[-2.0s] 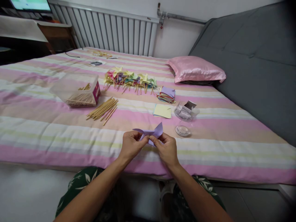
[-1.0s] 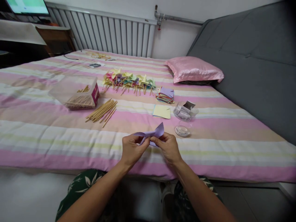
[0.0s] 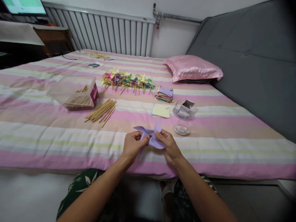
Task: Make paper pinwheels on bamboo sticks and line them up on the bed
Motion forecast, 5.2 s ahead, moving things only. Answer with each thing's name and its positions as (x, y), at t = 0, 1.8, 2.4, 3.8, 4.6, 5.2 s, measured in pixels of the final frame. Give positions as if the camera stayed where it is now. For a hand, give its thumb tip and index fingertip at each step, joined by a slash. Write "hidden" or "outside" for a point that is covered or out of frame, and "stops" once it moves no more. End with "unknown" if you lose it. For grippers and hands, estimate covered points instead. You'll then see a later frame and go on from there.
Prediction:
purple paper pinwheel: (150, 136) (151, 138) (150, 138) (174, 133) stops
right hand: (154, 133)/(152, 135) (151, 137)/(151, 136) (150, 138)/(150, 137) (172, 131)/(172, 131) (174, 132)/(172, 131) (173, 133)/(174, 130)

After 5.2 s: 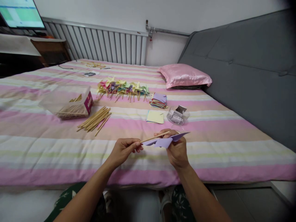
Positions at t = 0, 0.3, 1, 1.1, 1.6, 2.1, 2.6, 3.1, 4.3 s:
purple paper pinwheel: (165, 141) (165, 141) (165, 142) (165, 142) (166, 142) (166, 143) (167, 142) (167, 143) (159, 127)
right hand: (164, 140)/(165, 138) (164, 140)/(164, 138) (164, 141)/(165, 140) (165, 140)/(165, 139) (165, 141)/(165, 139) (165, 141)/(164, 140) (165, 141)/(165, 139) (165, 140)/(164, 140) (167, 133)/(165, 127)

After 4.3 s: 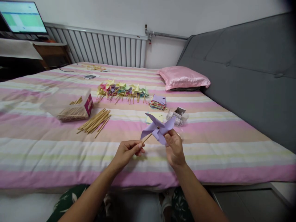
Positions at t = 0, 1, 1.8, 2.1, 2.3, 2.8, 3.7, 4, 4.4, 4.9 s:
purple paper pinwheel: (158, 128) (161, 132) (149, 121) stops
bamboo stick: (147, 138) (150, 142) (141, 133) (142, 133) stops
right hand: (165, 135)/(164, 129) (162, 132)/(165, 136) (164, 129)/(163, 125) (161, 132)/(159, 124) (158, 133)/(156, 126) (150, 140)/(147, 130) (165, 139)/(165, 123) (162, 140)/(158, 126) (156, 143)/(152, 128) (154, 143)/(151, 129)

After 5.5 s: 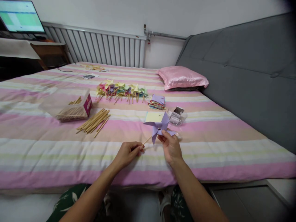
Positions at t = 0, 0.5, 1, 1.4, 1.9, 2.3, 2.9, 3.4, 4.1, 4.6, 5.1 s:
purple paper pinwheel: (160, 128) (161, 129) (161, 130) (156, 125) (155, 123) (152, 122) (161, 129) (161, 130) (157, 127) (155, 123) (152, 121)
bamboo stick: (148, 140) (149, 141) (149, 141) (146, 137) (145, 135) (144, 133) (150, 140) (150, 140) (148, 137) (145, 135) (143, 134)
left hand: (143, 147)/(145, 151) (144, 148)/(146, 152) (144, 148)/(146, 153) (141, 145)/(143, 148) (140, 144)/(142, 145) (140, 143)/(141, 144) (143, 148)/(146, 152) (143, 148)/(145, 153) (141, 146)/(143, 149) (140, 143)/(142, 145) (139, 142)/(141, 143)
right hand: (162, 131)/(162, 131) (161, 131)/(163, 133) (161, 132)/(162, 132) (166, 128)/(170, 119) (170, 129)/(164, 124) (159, 133)/(154, 128) (161, 131)/(162, 132) (161, 131)/(162, 133) (181, 128)/(173, 121) (175, 129)/(165, 124) (159, 134)/(152, 130)

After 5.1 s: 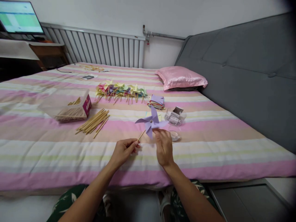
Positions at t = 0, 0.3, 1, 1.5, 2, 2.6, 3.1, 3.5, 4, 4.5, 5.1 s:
purple paper pinwheel: (151, 121) (151, 121) (151, 122) (161, 130) (161, 131) (136, 115) (131, 119) (130, 118) (132, 117) (132, 117) (134, 104)
bamboo stick: (142, 134) (142, 134) (142, 134) (149, 140) (149, 140) (134, 130) (130, 133) (130, 133) (131, 132) (130, 132) (134, 118)
small round clear pin container: (174, 136) (174, 136) (174, 136) (174, 136) (174, 136) (174, 136) (174, 136) (174, 136) (174, 136) (174, 136) (185, 132)
left hand: (139, 142)/(140, 143) (138, 142)/(140, 143) (138, 142)/(140, 144) (143, 148)/(145, 153) (143, 149)/(145, 153) (134, 140)/(135, 139) (132, 144)/(133, 141) (133, 143)/(133, 140) (134, 142)/(134, 140) (133, 143)/(133, 140) (137, 127)/(136, 126)
right hand: (158, 135)/(151, 130) (165, 131)/(155, 129) (163, 131)/(155, 130) (162, 131)/(164, 130) (161, 131)/(165, 133) (146, 142)/(147, 145) (148, 146)/(147, 148) (148, 146)/(148, 147) (149, 146)/(148, 147) (148, 146)/(147, 149) (169, 135)/(187, 125)

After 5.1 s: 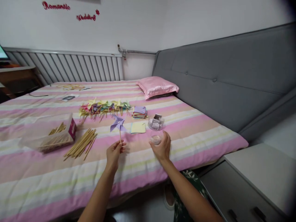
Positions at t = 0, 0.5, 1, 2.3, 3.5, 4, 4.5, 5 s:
purple paper pinwheel: (118, 123) (125, 104) (118, 107) (105, 109) (106, 104) stops
bamboo stick: (120, 135) (126, 115) (121, 117) (111, 117) (109, 110) (108, 111) hidden hidden
small round clear pin container: (156, 139) (157, 136) (170, 128) (149, 125) stops
left hand: (124, 142)/(123, 141) (129, 121)/(128, 121) (124, 119)/(124, 119) (115, 122)/(115, 121) stops
right hand: (152, 142)/(163, 132) (154, 136)/(160, 125) (163, 129)/(174, 121) (113, 121)/(113, 122) (109, 111)/(110, 112) (106, 111)/(110, 113) (127, 110)/(128, 107) (134, 114)/(134, 111)

